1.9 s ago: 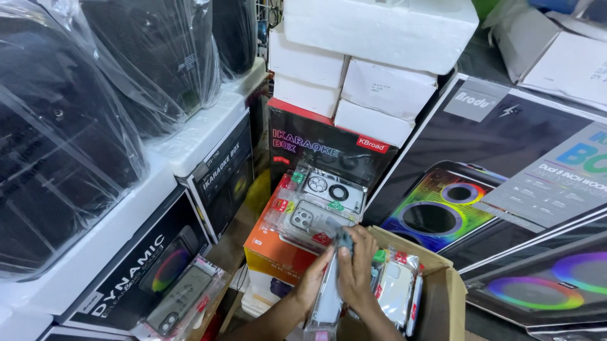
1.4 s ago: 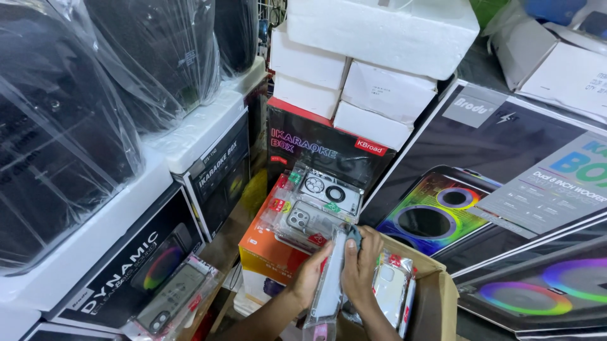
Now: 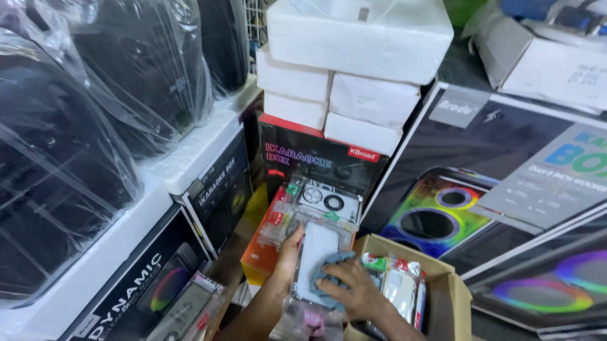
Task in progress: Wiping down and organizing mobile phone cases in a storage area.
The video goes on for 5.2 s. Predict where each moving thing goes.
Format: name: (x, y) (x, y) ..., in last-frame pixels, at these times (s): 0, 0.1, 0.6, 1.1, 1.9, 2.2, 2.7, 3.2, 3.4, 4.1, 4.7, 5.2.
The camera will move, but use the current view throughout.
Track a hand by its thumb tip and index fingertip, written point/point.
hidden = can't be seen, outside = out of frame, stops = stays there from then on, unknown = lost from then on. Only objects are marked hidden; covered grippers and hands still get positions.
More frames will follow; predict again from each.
grey-blue cleaning cloth: (332, 273) (335, 269) (367, 247) (342, 240) (332, 236) (319, 252) (314, 243) (309, 239) (330, 221) (329, 223) (330, 221) (338, 225)
bagged dark-edged translucent phone case: (316, 267) (322, 266) (334, 263) (330, 275) (325, 282) (322, 279) (319, 276) (318, 277) (321, 270) stops
left hand: (298, 226)/(319, 232) (304, 229)/(318, 232) (319, 259)/(333, 248) (307, 252)/(334, 237) (313, 257)/(325, 237) (303, 250)/(326, 238) (302, 248)/(325, 231) (298, 252)/(322, 239) (304, 252)/(318, 222) (310, 253)/(329, 220) (311, 245)/(323, 219) (302, 246)/(329, 224)
right hand: (323, 294)/(317, 282) (331, 289)/(328, 274) (339, 250)/(375, 229) (341, 243)/(345, 219) (333, 253)/(321, 233) (329, 278)/(311, 243) (315, 261)/(305, 236) (317, 264)/(302, 244) (332, 239)/(327, 213) (334, 245)/(323, 216) (329, 242)/(329, 212) (334, 255)/(342, 223)

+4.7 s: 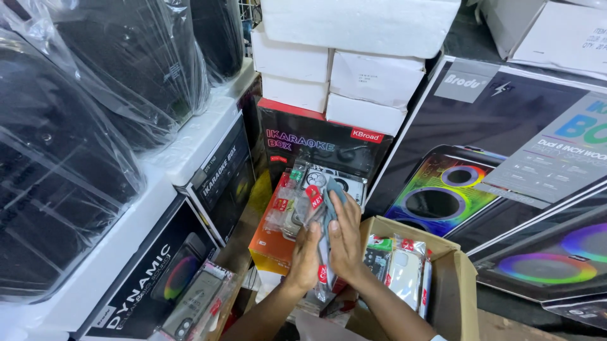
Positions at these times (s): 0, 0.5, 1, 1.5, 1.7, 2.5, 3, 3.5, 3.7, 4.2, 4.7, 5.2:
grey-blue cleaning cloth: (333, 201) (342, 205) (341, 216) (323, 226) (333, 212) (320, 236) (367, 225) (339, 209) (322, 234) (329, 233) (334, 232) (361, 219)
bagged dark-edged translucent phone case: (322, 246) (325, 250) (323, 250) (315, 248) (319, 249) (316, 227) (335, 238) (331, 251) (325, 244) (329, 251) (325, 240) (335, 250)
left hand: (315, 226)/(326, 199) (305, 228)/(333, 204) (309, 240)/(310, 215) (291, 219)/(322, 202) (295, 223)/(322, 200) (296, 212)/(319, 203) (316, 219)/(316, 196) (303, 228)/(323, 202) (307, 230)/(325, 211) (311, 232)/(332, 216) (315, 228)/(322, 197) (328, 240)/(331, 217)
right hand: (334, 221)/(332, 192) (338, 235)/(346, 202) (328, 247)/(330, 216) (320, 261)/(317, 229) (332, 238)/(330, 209) (316, 256)/(323, 218) (353, 227)/(362, 205) (340, 214)/(341, 191) (326, 237)/(318, 221) (331, 234)/(325, 218) (317, 258)/(332, 208) (348, 224)/(359, 197)

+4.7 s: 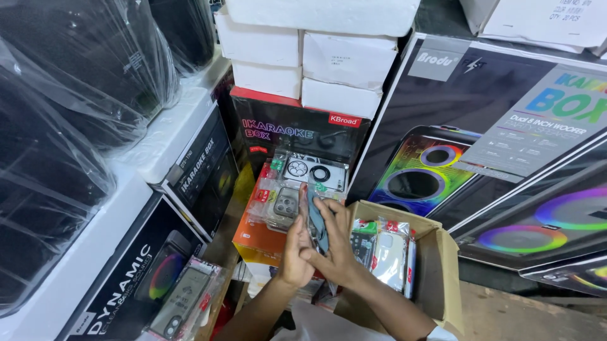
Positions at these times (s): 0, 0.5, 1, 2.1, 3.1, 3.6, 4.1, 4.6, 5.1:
grey-blue cleaning cloth: (320, 224) (346, 208) (331, 205) (321, 229) (336, 237) (339, 246) (348, 241) (344, 244) (319, 276)
bagged dark-edged translucent phone case: (311, 232) (321, 240) (324, 243) (316, 253) (324, 262) (326, 265) (334, 265) (328, 260) (290, 242)
left hand: (300, 221)/(305, 189) (314, 232)/(316, 209) (296, 236)/(323, 206) (303, 236)/(318, 218) (327, 249)/(341, 233) (333, 256)/(351, 235) (339, 255)/(357, 248) (329, 246)/(355, 229) (258, 216)/(298, 198)
right hand: (303, 251)/(316, 200) (334, 215)/(343, 187) (334, 211)/(333, 186) (329, 229)/(317, 215) (340, 246)/(340, 218) (345, 256)/(348, 227) (360, 253)/(362, 218) (351, 252)/(356, 223) (322, 288)/(320, 260)

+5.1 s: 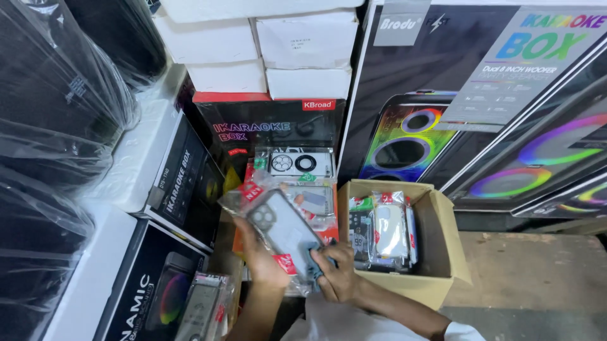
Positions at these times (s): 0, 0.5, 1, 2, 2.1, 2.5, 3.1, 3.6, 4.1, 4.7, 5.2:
grey-blue cleaning cloth: (318, 262) (297, 170) (327, 177) (327, 177) (327, 177) (282, 166) (239, 171) (258, 174) (333, 195) (313, 206) (299, 199)
bagged dark-edged translucent phone case: (285, 234) (232, 262) (338, 225) (401, 237) (346, 226) stops
bagged clear phone case with printed insert: (302, 200) (302, 200) (302, 200) (302, 200) (302, 200) (284, 204) (262, 204) (270, 205) (319, 226) (321, 240) (312, 243)
left hand: (238, 221)/(275, 193) (174, 253)/(199, 225) (323, 240)/(307, 213) (404, 245)/(394, 224) (370, 238)/(357, 226) (242, 213)/(232, 220) (215, 204)/(217, 197) (224, 204)/(224, 195) (278, 210)/(263, 195) (271, 244)/(302, 208) (247, 236)/(280, 201)
right hand: (320, 276)/(312, 250) (284, 184)/(290, 153) (349, 244)/(360, 204) (393, 224)/(396, 198) (377, 209)/(376, 189) (276, 182)/(277, 157) (247, 182)/(232, 168) (264, 196)/(251, 174) (330, 220)/(325, 192) (321, 222)/(311, 213) (301, 208)/(294, 196)

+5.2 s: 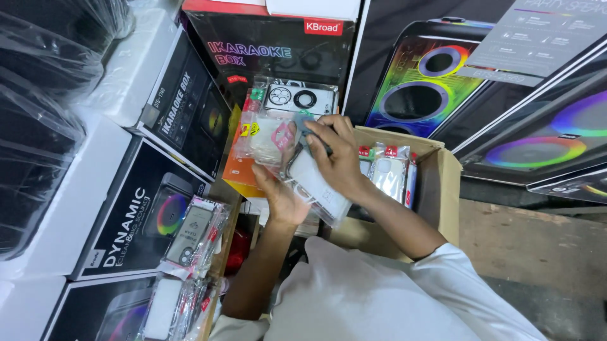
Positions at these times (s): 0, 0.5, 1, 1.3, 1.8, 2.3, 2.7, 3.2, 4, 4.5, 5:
grey-blue cleaning cloth: (309, 131) (284, 131) (331, 106) (315, 173) (313, 157) (311, 154) (316, 140) (276, 156) (275, 175) (285, 174) (296, 158)
bagged clear phone case with printed insert: (318, 182) (290, 179) (273, 158) (267, 141) (302, 149) (299, 159) (301, 186) (278, 183) (278, 181) (294, 197) (304, 198)
left hand: (246, 158)/(287, 128) (237, 152)/(267, 133) (224, 130)/(240, 120) (209, 117)/(230, 105) (263, 127)/(280, 118) (280, 133)/(296, 119) (268, 154)/(280, 147) (222, 173)/(267, 141) (262, 176)/(275, 147) (272, 183)/(282, 157) (273, 185)/(289, 163)
right hand: (309, 137)/(303, 122) (276, 139)/(275, 133) (322, 102)/(321, 91) (310, 182)/(310, 170) (312, 169)/(307, 160) (301, 172)/(300, 144) (312, 145)/(305, 129) (264, 173)/(259, 168) (271, 185)/(269, 183) (281, 171)/(272, 167) (288, 153)/(287, 156)

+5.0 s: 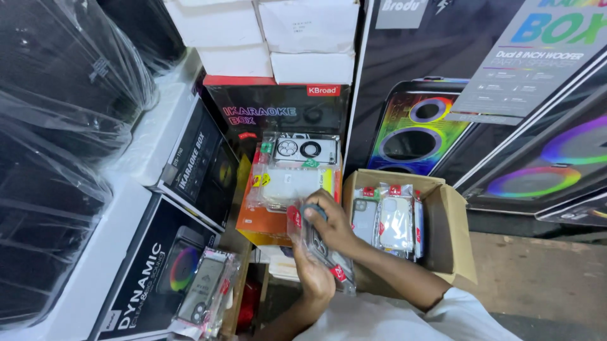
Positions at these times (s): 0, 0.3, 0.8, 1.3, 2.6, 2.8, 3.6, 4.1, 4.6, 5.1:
grey-blue cleaning cloth: (312, 212) (306, 231) (313, 210) (316, 216) (365, 202) (349, 248) (308, 177) (317, 166) stops
bagged clear phone case with printed insert: (322, 251) (319, 249) (322, 250) (324, 254) (292, 231) (280, 224) (247, 229) (330, 221) (406, 216) (407, 214)
left hand: (293, 241)/(306, 217) (290, 235)/(307, 225) (282, 239)/(299, 213) (288, 225)/(304, 212) (241, 206)/(268, 191) (222, 213)/(243, 197) (195, 220)/(217, 199) (293, 195)/(308, 188) (395, 211)/(381, 205) (326, 216)/(324, 192)
right hand: (306, 210)/(305, 212) (300, 227)/(300, 227) (307, 210)/(306, 209) (313, 211)/(307, 213) (349, 201)/(344, 194) (335, 246)/(331, 239) (286, 183)/(287, 169) (351, 236)/(350, 210) (416, 240)/(425, 227) (362, 189)/(361, 176)

